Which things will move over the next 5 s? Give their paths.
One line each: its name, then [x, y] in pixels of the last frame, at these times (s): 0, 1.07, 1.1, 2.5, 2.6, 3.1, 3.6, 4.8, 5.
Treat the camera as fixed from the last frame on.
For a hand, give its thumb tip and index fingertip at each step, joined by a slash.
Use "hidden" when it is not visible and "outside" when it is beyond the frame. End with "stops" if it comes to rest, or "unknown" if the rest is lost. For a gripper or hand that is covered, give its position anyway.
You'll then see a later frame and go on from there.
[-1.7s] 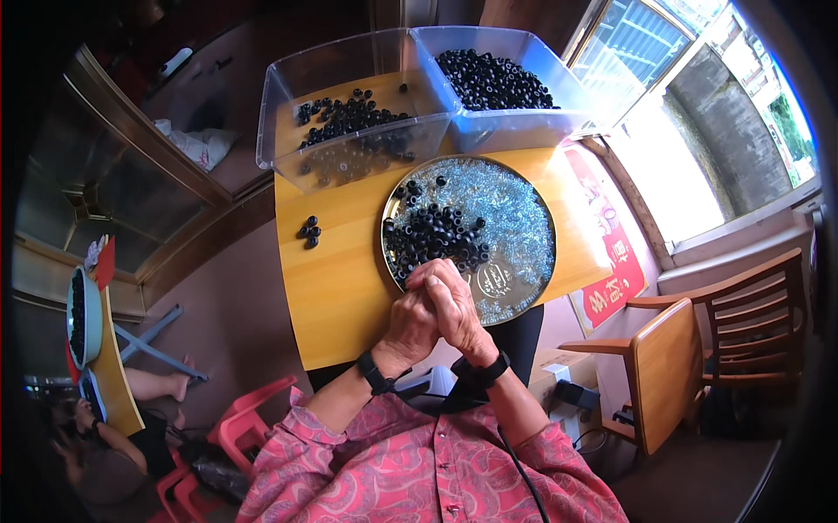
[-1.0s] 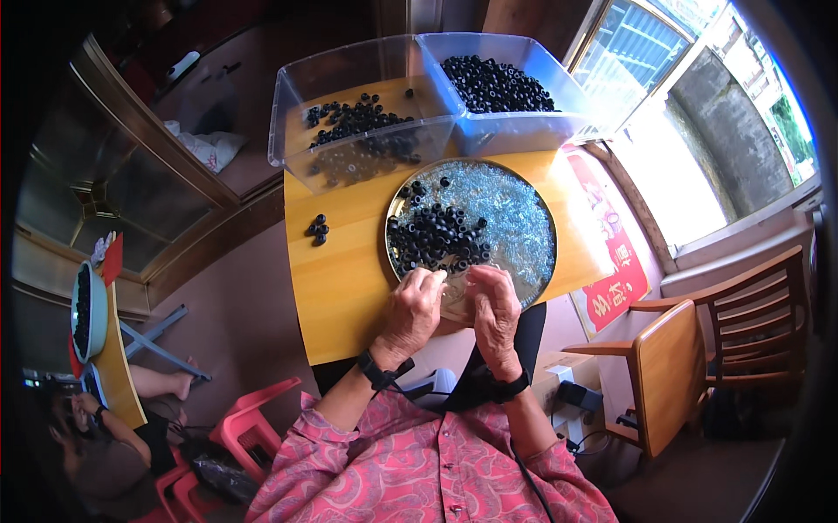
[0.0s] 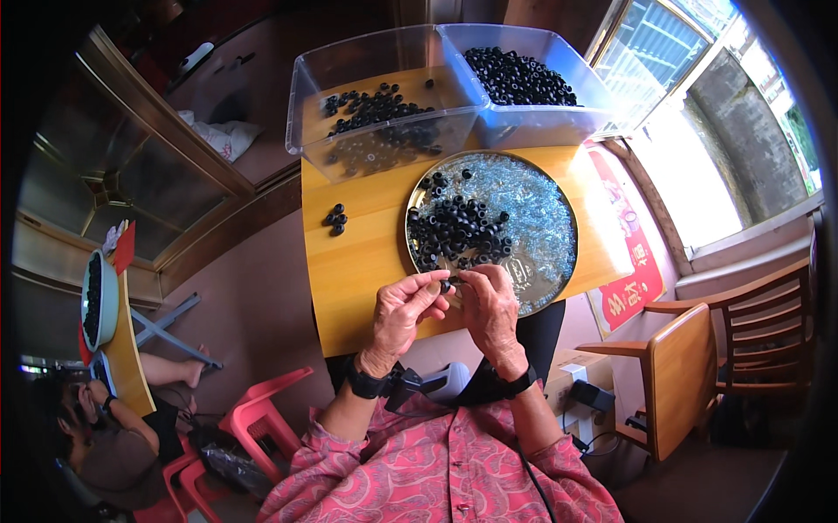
black plastic bead shell: [445, 286] [428, 315] [427, 315] [443, 326] [443, 327] [441, 333] [443, 338] [411, 324] [418, 320]
small translucent blue insert: hidden hidden hidden hidden hidden [442, 333] [444, 335] [412, 323] [418, 319]
left hand: [434, 284]/[445, 272] [412, 312]/[427, 295] [411, 312]/[427, 295] [432, 325]/[445, 315] [432, 326]/[445, 316] [431, 328]/[446, 322] [433, 331]/[448, 325] [396, 324]/[413, 310] [404, 322]/[420, 309]
right hand: [469, 288]/[466, 273] [469, 300]/[464, 291] [469, 302]/[463, 292] [453, 338]/[454, 324] [452, 339]/[453, 325] [449, 336]/[454, 334] [459, 338]/[460, 333] [469, 291]/[467, 282] [463, 306]/[461, 296]

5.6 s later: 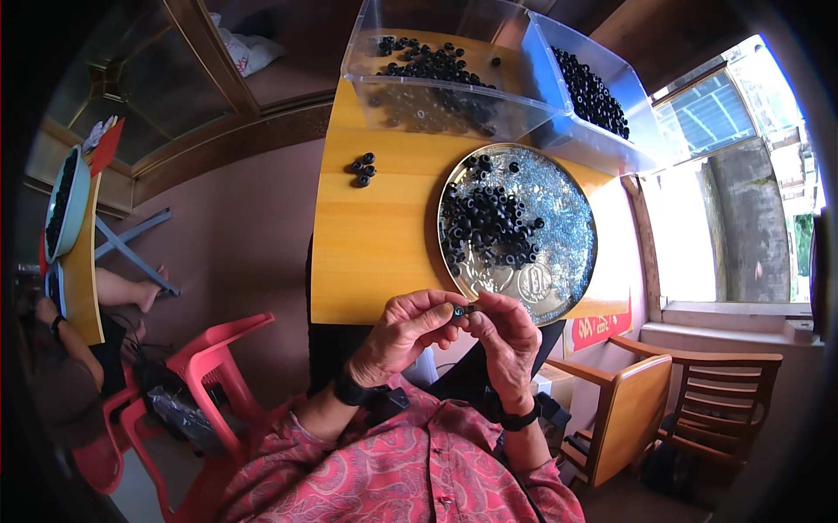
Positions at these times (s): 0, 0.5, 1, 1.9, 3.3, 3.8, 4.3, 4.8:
black plastic bead shell: [457, 311] [464, 315] [456, 318] [458, 319] [461, 318] [459, 320] [453, 323] [446, 328]
small black plastic cap: [471, 309] [475, 311] [464, 317] [468, 322] [471, 319] [468, 321] [461, 323] [454, 331]
left hand: [443, 308]/[462, 299] [451, 313]/[468, 304] [446, 312]/[462, 306] [445, 313]/[464, 306] [449, 314]/[465, 306] [447, 316]/[462, 306] [444, 318]/[453, 308] [440, 329]/[447, 318]
right hand: [474, 319]/[480, 298] [477, 320]/[483, 301] [470, 324]/[471, 308] [471, 331]/[473, 316] [471, 329]/[474, 315] [469, 330]/[473, 316] [459, 332]/[467, 319] [455, 338]/[464, 326]

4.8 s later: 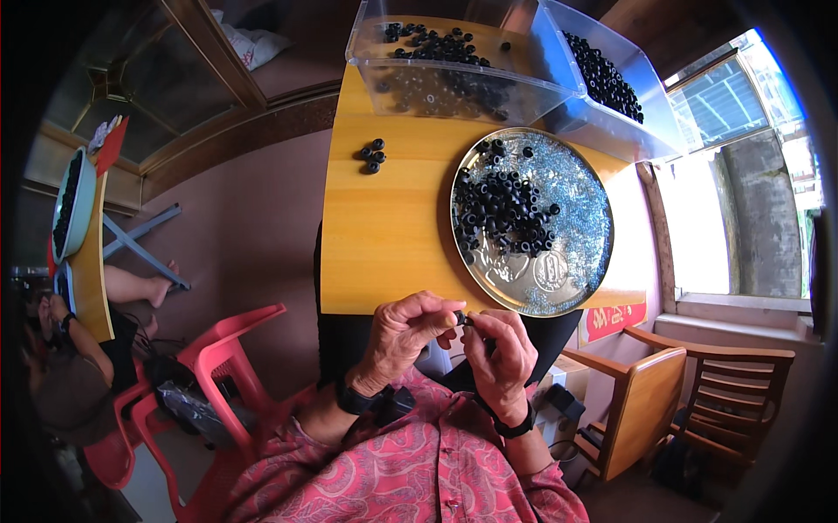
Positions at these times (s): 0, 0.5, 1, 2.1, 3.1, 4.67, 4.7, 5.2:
black plastic bead shell: [460, 318] [456, 329] hidden hidden [448, 279] [487, 281] stops
small black plastic cap: [467, 322] [460, 332] hidden hidden [453, 282] [490, 284] stops
left hand: [453, 319]/[461, 308] [454, 337]/[457, 320] [431, 301]/[438, 291] [411, 267]/[417, 253] [442, 272]/[450, 264] [480, 279]/[485, 275] stops
right hand: [469, 329]/[478, 316] [463, 339]/[470, 326] [446, 313]/[449, 299] [428, 273]/[425, 264] [454, 293]/[457, 283] [487, 300]/[499, 287] stops

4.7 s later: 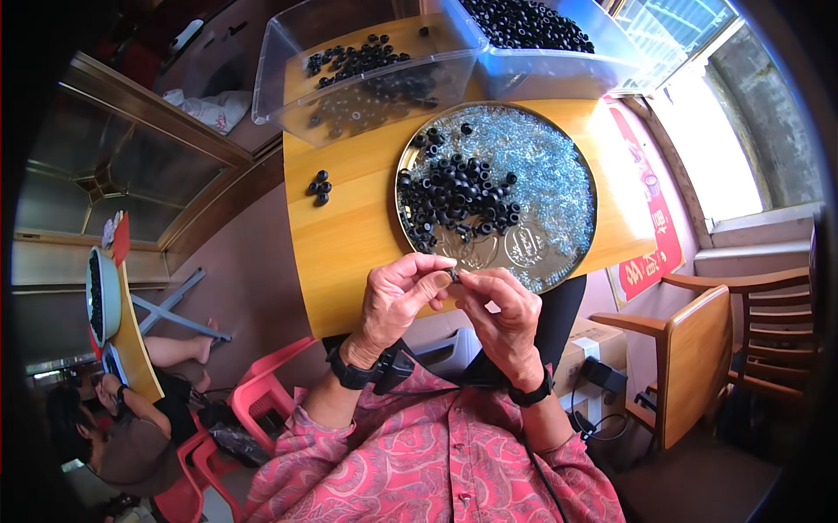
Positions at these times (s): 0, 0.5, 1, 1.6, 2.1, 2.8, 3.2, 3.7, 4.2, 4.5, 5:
small black plastic cap: [457, 277] [457, 283] [455, 287] [455, 289] [468, 271] [463, 273] [464, 276] [463, 286] [464, 266] [467, 271] [471, 286]
left hand: [445, 274]/[452, 267] [438, 276]/[450, 266] [439, 279]/[451, 269] [445, 288]/[451, 279] [450, 268]/[462, 260] [450, 272]/[462, 264] [452, 288]/[462, 265] [451, 292]/[460, 275] [449, 268]/[454, 252] [449, 272]/[457, 256] [433, 272]/[451, 256]
right hand: [460, 293]/[465, 277] [460, 296]/[468, 283] [458, 296]/[469, 294] [454, 299]/[464, 295] [468, 285]/[474, 272] [463, 286]/[470, 274] [467, 289]/[472, 273] [464, 297]/[468, 285] [468, 275]/[471, 261] [471, 281]/[476, 268] [471, 297]/[478, 285]

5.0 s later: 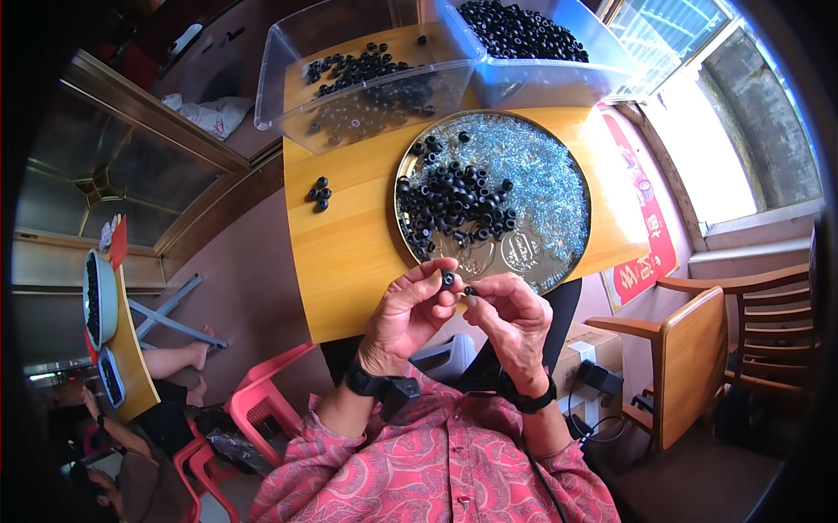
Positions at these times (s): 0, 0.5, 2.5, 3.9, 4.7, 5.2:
black plastic bead shell: [448, 278] [446, 287] [453, 292] [453, 305] [456, 313] [457, 311]
small black plastic cap: [469, 290] [464, 288] [459, 295] [458, 306] [460, 315] [459, 313]
left hand: [431, 277]/[449, 261] [429, 286]/[450, 272] [438, 292]/[453, 278] [447, 312]/[453, 294] [450, 325]/[454, 303] [448, 319]/[456, 301]
right hand: [469, 301]/[476, 290] [464, 299]/[471, 288] [462, 301]/[470, 289] [462, 313]/[467, 302] [469, 318]/[468, 310] [466, 318]/[463, 307]

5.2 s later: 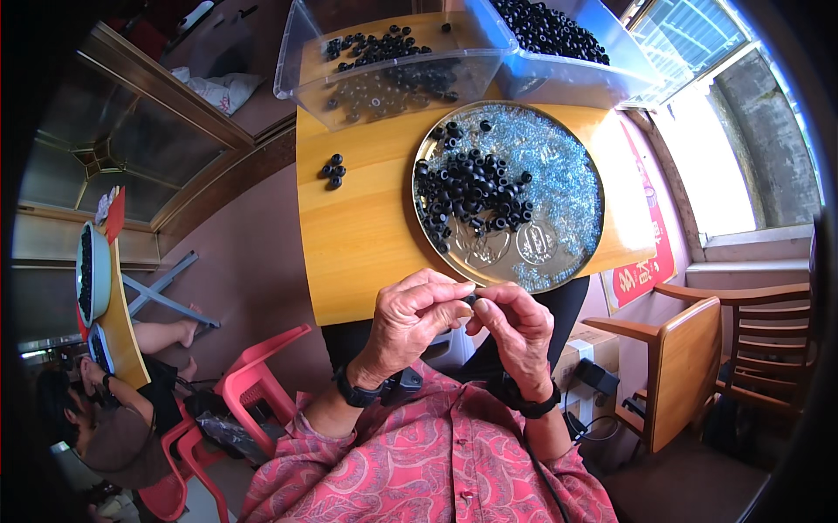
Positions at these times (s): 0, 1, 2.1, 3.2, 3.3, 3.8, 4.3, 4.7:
black plastic bead shell: [470, 299] [480, 271] [477, 275] hidden hidden hidden hidden hidden
small black plastic cap: [473, 301] [483, 273] [480, 279] hidden hidden hidden hidden hidden
left hand: [461, 307]/[471, 288] [470, 274]/[479, 262] [467, 278]/[476, 264] [465, 249]/[469, 244] [467, 250]/[470, 243] [467, 253]/[471, 242] [470, 267]/[477, 243] [489, 284]/[490, 252]
right hand: [479, 306]/[476, 296] [487, 278]/[485, 271] [487, 285]/[489, 272] [476, 260]/[478, 251] [476, 259]/[477, 252] [482, 260]/[477, 254] [495, 252]/[497, 229] [450, 270]/[446, 239]

